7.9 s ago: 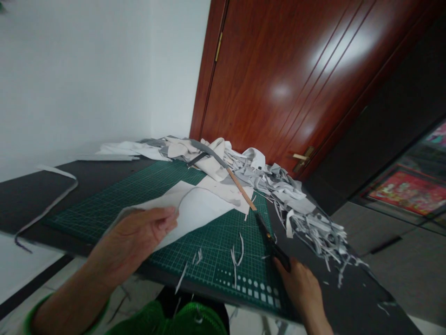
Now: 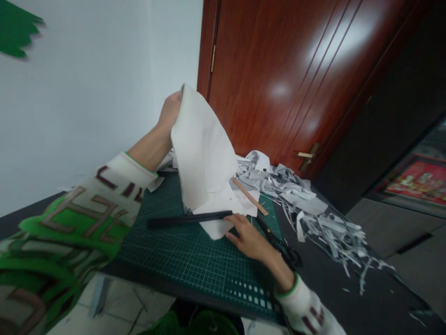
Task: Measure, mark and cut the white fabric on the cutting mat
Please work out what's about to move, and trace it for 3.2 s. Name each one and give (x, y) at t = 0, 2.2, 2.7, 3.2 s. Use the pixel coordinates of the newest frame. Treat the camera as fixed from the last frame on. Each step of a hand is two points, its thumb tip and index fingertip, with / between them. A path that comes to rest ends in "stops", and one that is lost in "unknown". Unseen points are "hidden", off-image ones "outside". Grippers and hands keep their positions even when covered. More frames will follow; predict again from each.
white fabric piece with curved edge: (202, 154) hidden (154, 168) (154, 168)

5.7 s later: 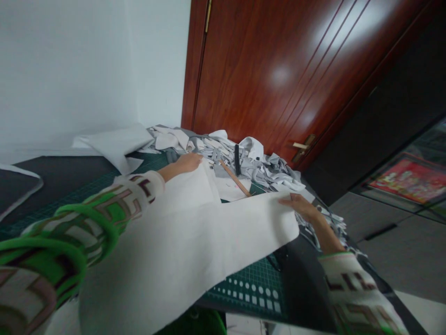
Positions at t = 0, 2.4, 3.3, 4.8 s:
large notched white fabric sheet: (192, 237) (184, 212) (186, 206) (184, 219)
right hand: (277, 201)/(278, 202) (258, 237)/(254, 233) (267, 250)/(261, 241) (284, 219)/(285, 218)

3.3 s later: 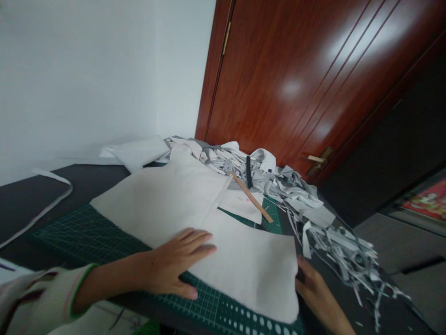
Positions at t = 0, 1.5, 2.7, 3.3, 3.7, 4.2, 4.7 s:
large notched white fabric sheet: (199, 219) (195, 232) (190, 229) stops
wooden ruler: (252, 197) (252, 197) (236, 275) (216, 268) (214, 264) (220, 262) (198, 252)
left hand: (197, 302)/(215, 250) outside/(250, 296) (213, 233)/(220, 215) (218, 265)/(227, 243) (193, 320)/(220, 246) outside/(226, 288) (192, 267)/(208, 248)
right hand: (284, 276)/(276, 264) (302, 240)/(303, 238) (236, 292)/(229, 306) (205, 303)/(201, 324) (224, 277)/(222, 292) (248, 223)/(248, 204) (248, 204)/(248, 203)

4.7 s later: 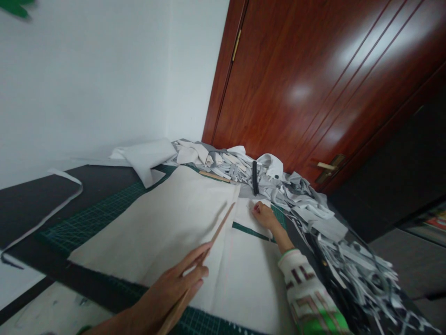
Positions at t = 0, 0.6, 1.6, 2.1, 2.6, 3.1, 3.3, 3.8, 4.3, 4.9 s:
wooden ruler: (202, 261) (145, 224) (147, 227) (150, 228) (143, 227) (145, 225) (144, 226) (185, 250) (216, 270) (220, 271)
small white fabric rectangle: (249, 216) (249, 216) (266, 194) (273, 197) stops
small pink tailor's chalk: (254, 208) (237, 213) hidden hidden hidden hidden hidden (244, 265) hidden hidden
left hand: (194, 276)/(212, 256) (144, 226)/(161, 217) (144, 229)/(161, 227) (152, 228)/(168, 222) (149, 227)/(161, 219) (152, 226)/(161, 217) (149, 226)/(162, 217) (179, 247)/(210, 239) (212, 265)/(226, 260) (217, 272)/(229, 264)
right hand: (254, 211)/(254, 209) (244, 220)/(235, 216) (262, 200)/(260, 199) (245, 213)/(243, 207) unknown

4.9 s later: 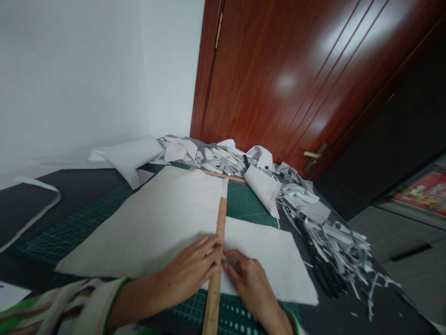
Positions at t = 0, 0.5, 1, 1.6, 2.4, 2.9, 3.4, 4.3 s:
large notched white fabric sheet: (185, 229) (185, 229) (182, 231) (185, 226) (215, 211) (206, 223) (186, 221) (186, 221)
wooden ruler: (216, 263) (217, 263) (218, 241) (218, 241) (218, 241) (218, 241) (218, 241) (215, 268)
dark gray fabric roll: hidden hidden hidden hidden (188, 203) (113, 180) (110, 185) (106, 194)
left hand: (213, 264)/(224, 255) (204, 268)/(212, 230) unknown
right hand: (225, 263)/(221, 258) (219, 270)/(220, 257) (104, 321)/(139, 261) (133, 257)/(154, 232) (230, 187)/(229, 187) (178, 222)/(183, 232) (181, 255)/(183, 255) (216, 273)/(221, 263)

